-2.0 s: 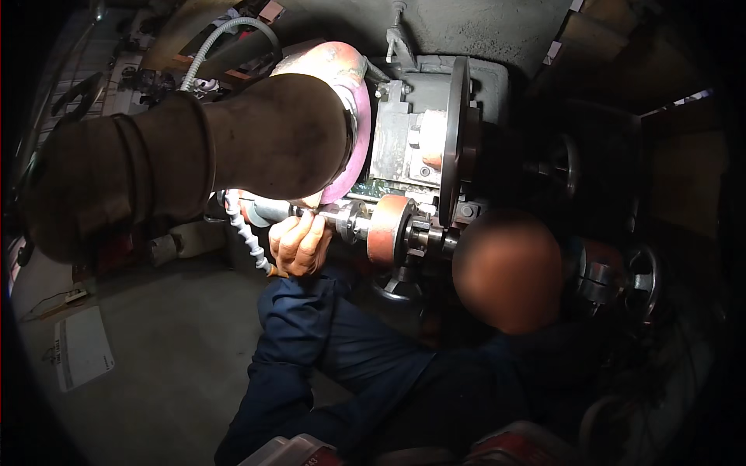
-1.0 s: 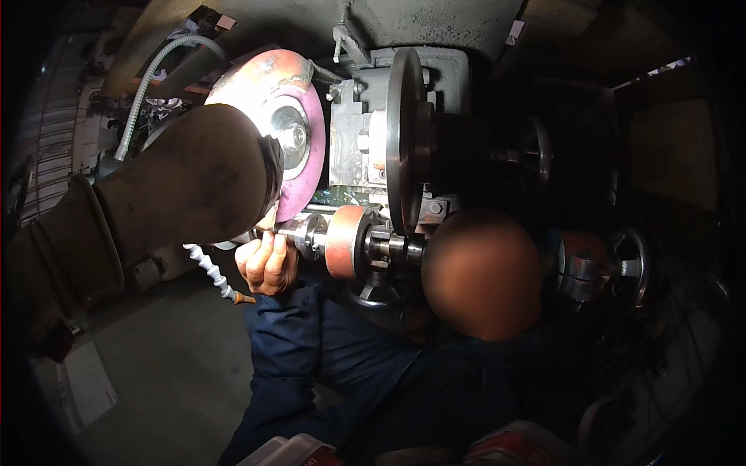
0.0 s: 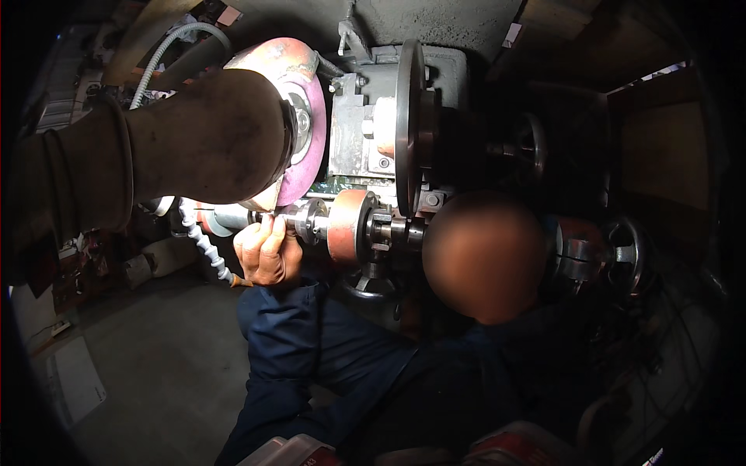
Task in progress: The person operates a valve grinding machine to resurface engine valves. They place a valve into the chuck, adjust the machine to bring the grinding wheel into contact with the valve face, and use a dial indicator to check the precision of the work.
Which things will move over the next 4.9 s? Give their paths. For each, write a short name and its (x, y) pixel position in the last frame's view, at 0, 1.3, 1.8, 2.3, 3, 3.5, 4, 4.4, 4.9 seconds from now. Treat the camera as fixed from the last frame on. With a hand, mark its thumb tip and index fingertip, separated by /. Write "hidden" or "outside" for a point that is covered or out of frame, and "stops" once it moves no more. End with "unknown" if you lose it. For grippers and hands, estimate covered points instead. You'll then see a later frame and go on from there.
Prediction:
left hand: (285, 218)/(276, 218) (271, 223)/(274, 225) (277, 219)/(277, 220) (289, 221)/(280, 231) (385, 302)/(383, 261) (388, 303)/(378, 249) (345, 273)/(345, 260) (287, 231)/(278, 227) (272, 224)/(274, 222)
right hand: (442, 255)/(457, 229) (448, 241)/(435, 219) (445, 253)/(447, 215) (448, 243)/(453, 230) (444, 255)/(456, 230) (445, 255)/(455, 231) (445, 253)/(447, 223) stops

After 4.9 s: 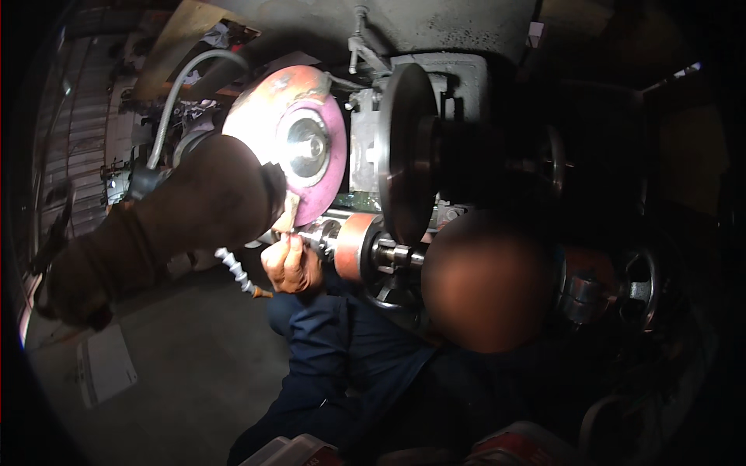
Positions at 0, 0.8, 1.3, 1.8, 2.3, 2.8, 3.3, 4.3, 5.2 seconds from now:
dial indicator on red magnetic stand: hidden hidden hidden hidden (658, 334) (669, 355) (678, 378) (475, 394) (264, 352)
work spindle with orange collar: (358, 247) (360, 281) stops
round steel tailstock knob: hidden (218, 229) (217, 226) (229, 244) (238, 230) (235, 246) stops
left hand: (296, 235)/(296, 235) (218, 201)/(227, 172) (226, 184)/(233, 178) (232, 209)/(238, 204) (226, 205)/(240, 193) (279, 284)/(287, 274) (400, 375)/(400, 346) (491, 360)/(490, 355) (306, 311)/(291, 298)
right hand: (446, 272)/(453, 246) (551, 271)/(585, 226) (572, 214)/(580, 190) (549, 300)/(564, 278) (594, 342)/(609, 337) (664, 316)/(674, 296) (676, 363)/(692, 358) (452, 422)/(466, 410) (274, 371)/(250, 343)

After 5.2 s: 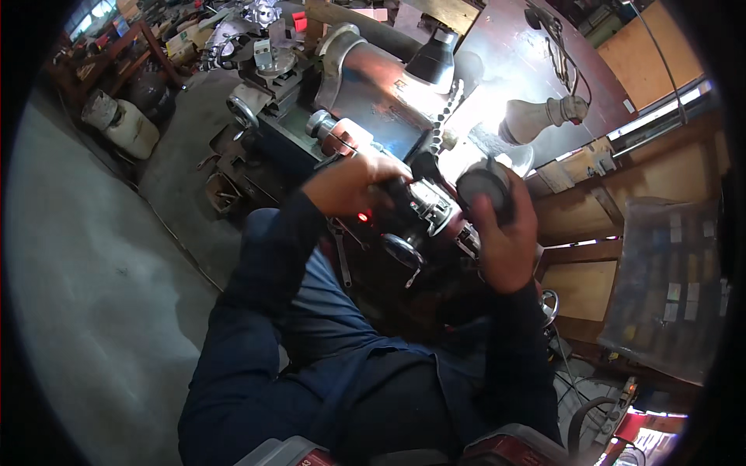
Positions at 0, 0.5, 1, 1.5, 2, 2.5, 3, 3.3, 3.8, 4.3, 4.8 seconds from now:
dial indicator on red magnetic stand: (480, 189) (448, 175) (442, 170) (435, 170) (434, 164) (428, 144) (427, 143) (432, 140) (433, 146) (432, 145) (426, 143)
left hand: (388, 211)/(410, 189) (362, 151)/(385, 136) (378, 160)/(398, 152) (361, 151)/(386, 135) (400, 133)/(409, 113) (421, 128)/(423, 112) (414, 112)/(413, 107) (419, 115)/(419, 107) (426, 115)/(423, 106) (425, 116)/(424, 101) (425, 120)/(426, 111)
right hand: (466, 209)/(478, 176) (435, 179)/(452, 157) (431, 182)/(452, 158) (425, 178)/(449, 159) (432, 170)/(451, 153) (429, 150)/(445, 136) (426, 145)/(448, 138) (432, 144)/(448, 130) (431, 144)/(442, 133) (430, 146)/(448, 132) (426, 145)/(448, 135)

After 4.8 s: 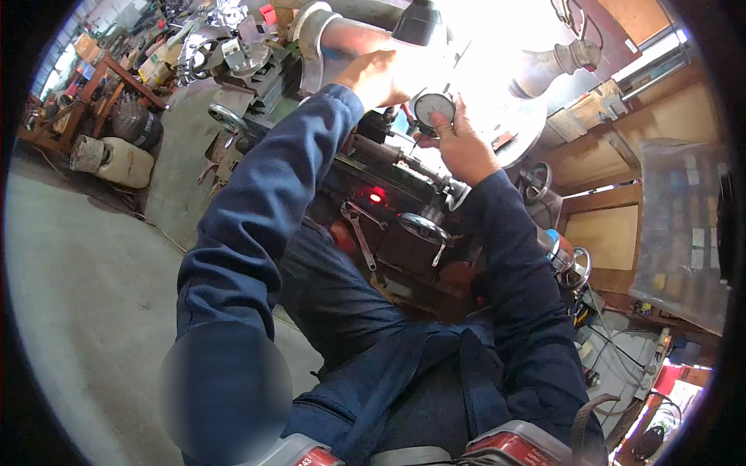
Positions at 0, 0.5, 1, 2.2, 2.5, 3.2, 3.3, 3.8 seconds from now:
left hand: (427, 87)/(427, 77) (428, 86)/(420, 73) (425, 82)/(424, 73) (392, 76)/(392, 71) (251, 114)/(268, 112) (293, 93)/(307, 96) (296, 92)/(311, 96) (317, 93)/(320, 106)
right hand: (434, 113)/(454, 99) (431, 113)/(450, 97) (430, 115)/(451, 94) (450, 120)/(466, 102) (603, 234)/(606, 221) (586, 267)/(586, 264) (579, 264)/(579, 260) (583, 269)/(582, 266)

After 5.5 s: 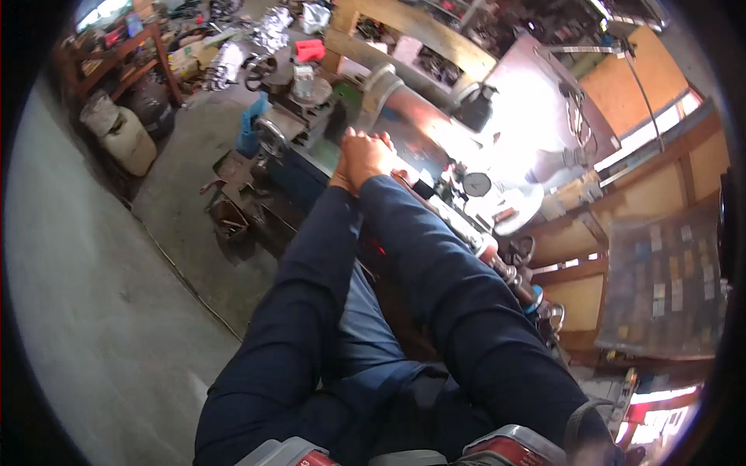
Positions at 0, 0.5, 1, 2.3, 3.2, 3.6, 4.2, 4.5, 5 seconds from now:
work spindle with orange collar: (486, 249) (486, 249) (477, 247) (474, 248) (468, 257) (468, 257) (468, 257) (469, 249) (461, 250)
round steel tailstock knob: (364, 153) (377, 160) (377, 160) (348, 158) (345, 161) (341, 158) (346, 158) (354, 160) (372, 158)
left hand: (359, 127)/(382, 139) (309, 141)/(308, 144) (421, 219)/(421, 200) (358, 145)/(352, 162) (339, 128)/(342, 135) (339, 123)/(345, 136) (363, 142)/(356, 153) (362, 154)/(359, 155) (419, 218)/(422, 200)
right hand: (390, 155)/(400, 148) (345, 202)/(358, 164) (452, 246)/(469, 225) (454, 251)/(473, 226) (552, 343)/(549, 341) (557, 320)/(553, 319) (581, 315)/(588, 309) (471, 249)/(489, 222) (452, 249)/(466, 226)

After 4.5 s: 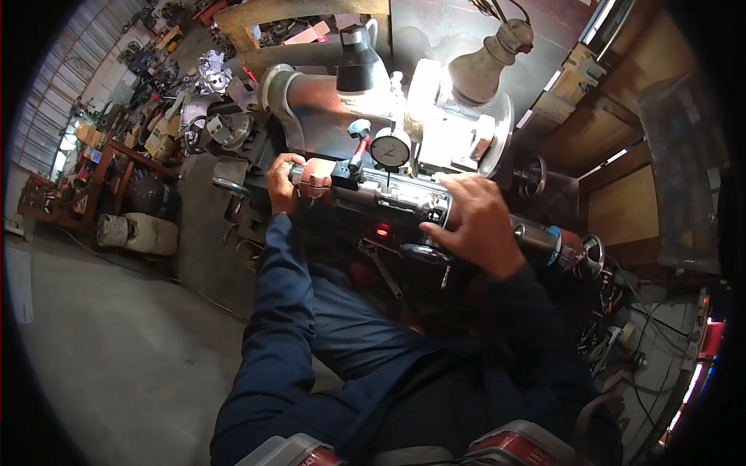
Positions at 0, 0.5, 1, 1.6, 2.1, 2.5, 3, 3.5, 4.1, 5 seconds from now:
left hand: (294, 165)/(298, 163) (374, 203)/(368, 183) (378, 194)/(369, 185) (291, 151)/(305, 157) (269, 169)/(279, 161) (285, 153)/(290, 153) (266, 157)/(270, 156) (267, 151)/(277, 153) (270, 132)/(301, 160) (273, 168)/(285, 156)
right hand: (436, 221)/(447, 180) (424, 222)/(429, 191) (425, 223)/(430, 193) (429, 229)/(435, 191) (607, 260)/(607, 254) (613, 271)/(609, 269) (594, 254)/(592, 250) (609, 261)/(605, 259) (594, 272)/(593, 267) (425, 227)/(431, 191)

